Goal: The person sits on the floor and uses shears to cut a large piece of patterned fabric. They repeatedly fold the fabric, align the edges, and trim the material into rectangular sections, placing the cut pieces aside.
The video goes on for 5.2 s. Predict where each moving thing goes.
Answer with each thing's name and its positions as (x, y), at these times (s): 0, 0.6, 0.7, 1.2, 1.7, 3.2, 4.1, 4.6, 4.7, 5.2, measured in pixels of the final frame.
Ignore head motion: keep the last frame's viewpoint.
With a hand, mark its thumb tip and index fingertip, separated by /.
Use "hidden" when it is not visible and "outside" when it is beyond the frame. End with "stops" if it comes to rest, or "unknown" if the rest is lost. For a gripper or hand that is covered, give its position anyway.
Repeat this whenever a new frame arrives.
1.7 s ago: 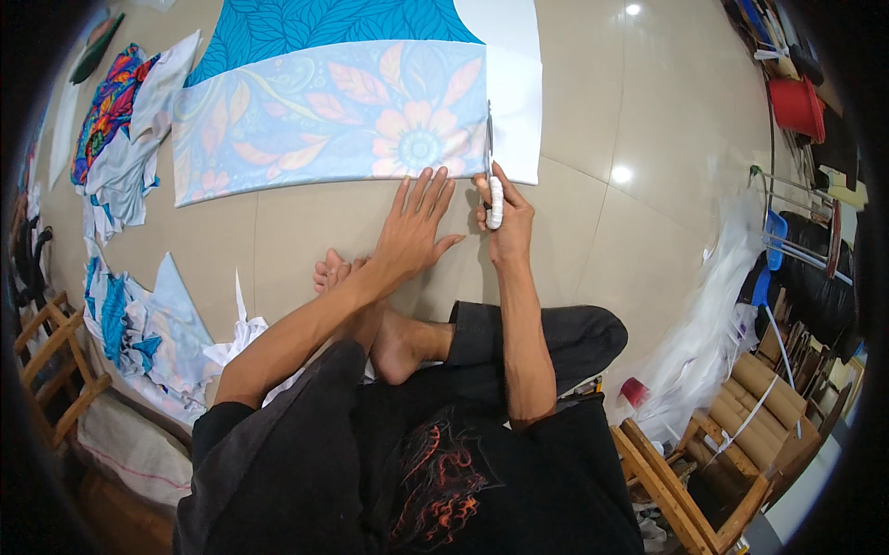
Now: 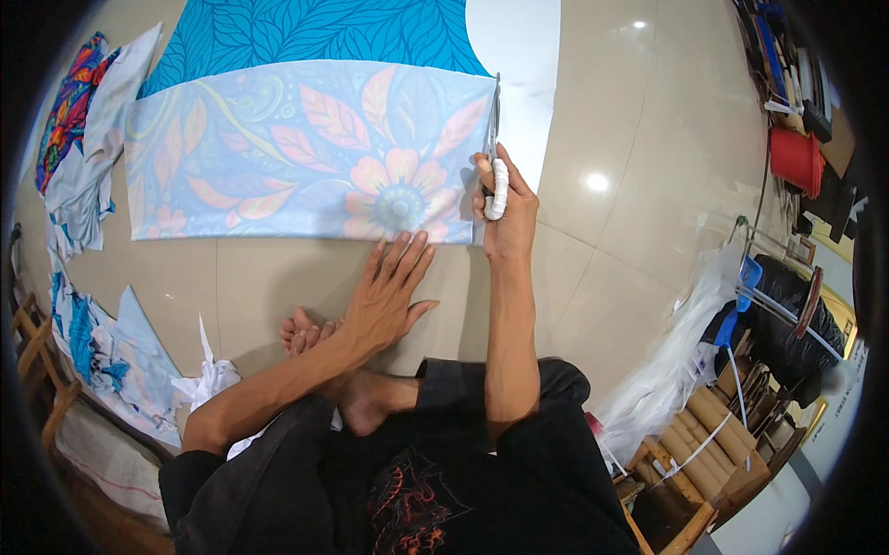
shears with white-wrapped handle: (496, 153) (540, 124) (540, 124) (532, 122) (512, 117) (467, 44) outside outside outside (540, 99)
right hand: (486, 169)/(495, 149) (551, 139)/(535, 120) (549, 137)/(535, 118) (536, 137)/(526, 115) (516, 129)/(510, 108) (469, 44)/(460, 39) outside outside outside (553, 99)/(533, 104)

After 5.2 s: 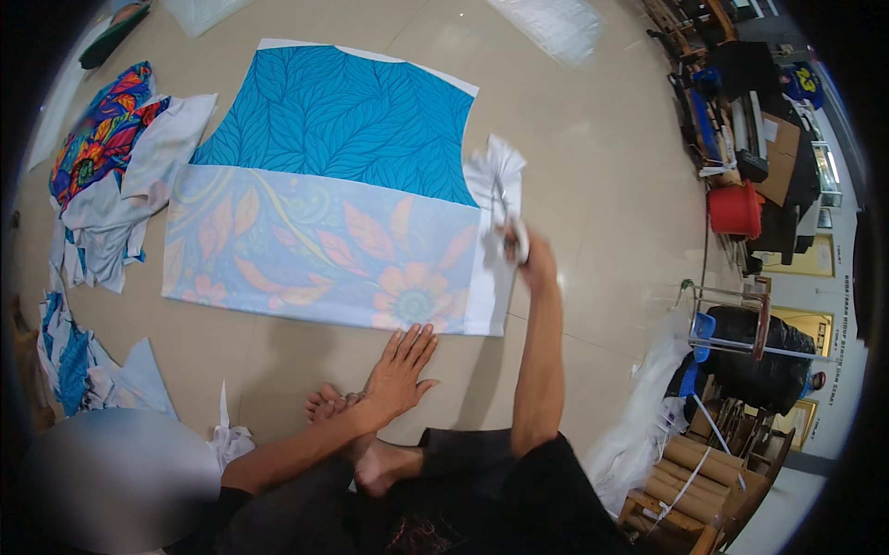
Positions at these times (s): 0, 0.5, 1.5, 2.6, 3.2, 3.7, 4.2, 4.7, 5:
shears with white-wrapped handle: (508, 222) (511, 406) (570, 246) (420, 426) (418, 397) (421, 381) (422, 369) (422, 347) (419, 332)
teal leaf and floral fabric panel: (333, 185) (333, 185) (437, 209) (508, 280) stops
wide white fabric offcut: (495, 229) (468, 398) (215, 447) stops
left hand: (435, 382)/(433, 338) (436, 398)/(460, 385) (282, 422)/(272, 394) (382, 356)/(350, 313) unknown
right hand: (518, 222)/(503, 226) (511, 417)/(512, 397) (559, 263)/(580, 242) (429, 442)/(425, 416) (414, 410)/(420, 383) (414, 398)/(419, 372) (416, 384)/(421, 359) (417, 363)/(419, 338) (415, 350)/(419, 326)

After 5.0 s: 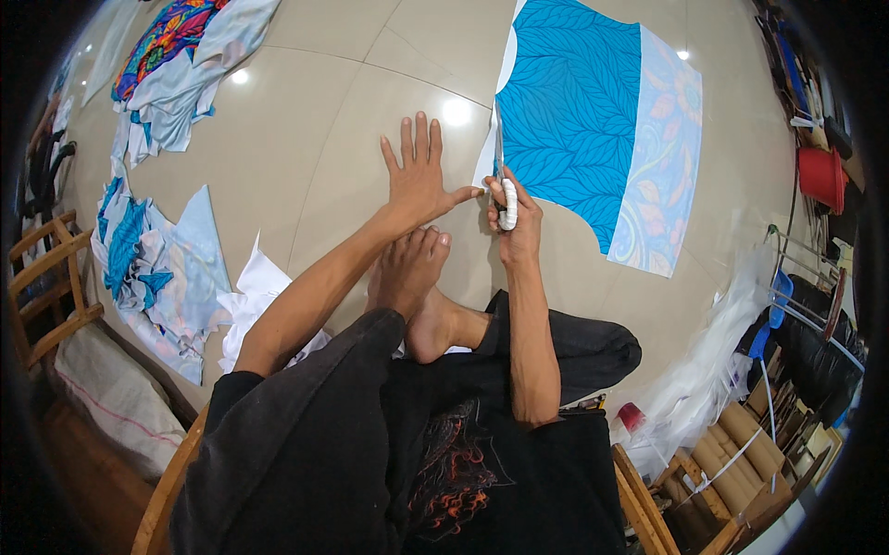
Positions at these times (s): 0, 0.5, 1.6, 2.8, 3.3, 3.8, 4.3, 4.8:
shears with white-wrapped handle: (501, 171) (504, 162) (550, 215) (596, 260) (491, 223) (488, 206) (489, 206) (492, 214)
teal leaf and floral fabric panel: (600, 132) (600, 132) (600, 132) (602, 152) stops
wide white fabric offcut: (257, 291) (257, 291) (273, 331) (318, 319) stops
thin curved white fabric scrap: (508, 58) (508, 58) (508, 58) (508, 58) (508, 58) (510, 114) stops
right hand: (496, 185)/(502, 168) (498, 174)/(502, 158) (396, 271)/(387, 236) (575, 271)/(599, 258) (489, 238)/(495, 216) (478, 216)/(489, 198) (482, 219)/(490, 200) (483, 226)/(494, 205)

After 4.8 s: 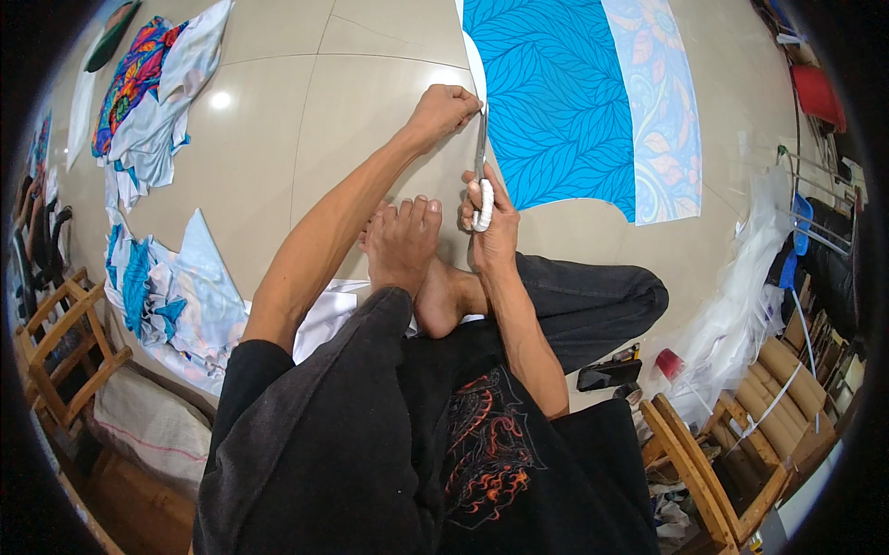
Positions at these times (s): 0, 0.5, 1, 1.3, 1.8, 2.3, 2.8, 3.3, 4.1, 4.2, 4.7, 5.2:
shears with white-wrapped handle: (481, 172) (494, 142) (506, 134) (506, 114) (513, 95) (517, 86) (520, 76) (539, 88) (474, 76) stops
thin curved white fabric scrap: (475, 67) (477, 68) (477, 69) (478, 69) (477, 67) (473, 63) (472, 59) (414, 141) hidden hidden hidden hidden
left hand: (483, 104)/(477, 113) (480, 103)/(477, 112) (480, 106)/(474, 113) (479, 106)/(475, 113) (480, 108)/(476, 115) (479, 113)/(473, 121) (480, 113)/(476, 121) (371, 174)/(365, 176) (442, 20)/(442, 31) (454, 19)/(452, 30) (461, 20)/(453, 32) (461, 21)/(454, 33)
right hand: (472, 186)/(481, 164) (488, 160)/(493, 140) (501, 149)/(502, 132) (498, 129)/(501, 113) (513, 112)/(509, 97) (520, 101)/(514, 83) (529, 92)/(518, 73) (544, 105)/(536, 83) (469, 85)/(474, 75) (468, 83)/(473, 74) (470, 87)/(475, 74) (463, 92)/(471, 75)

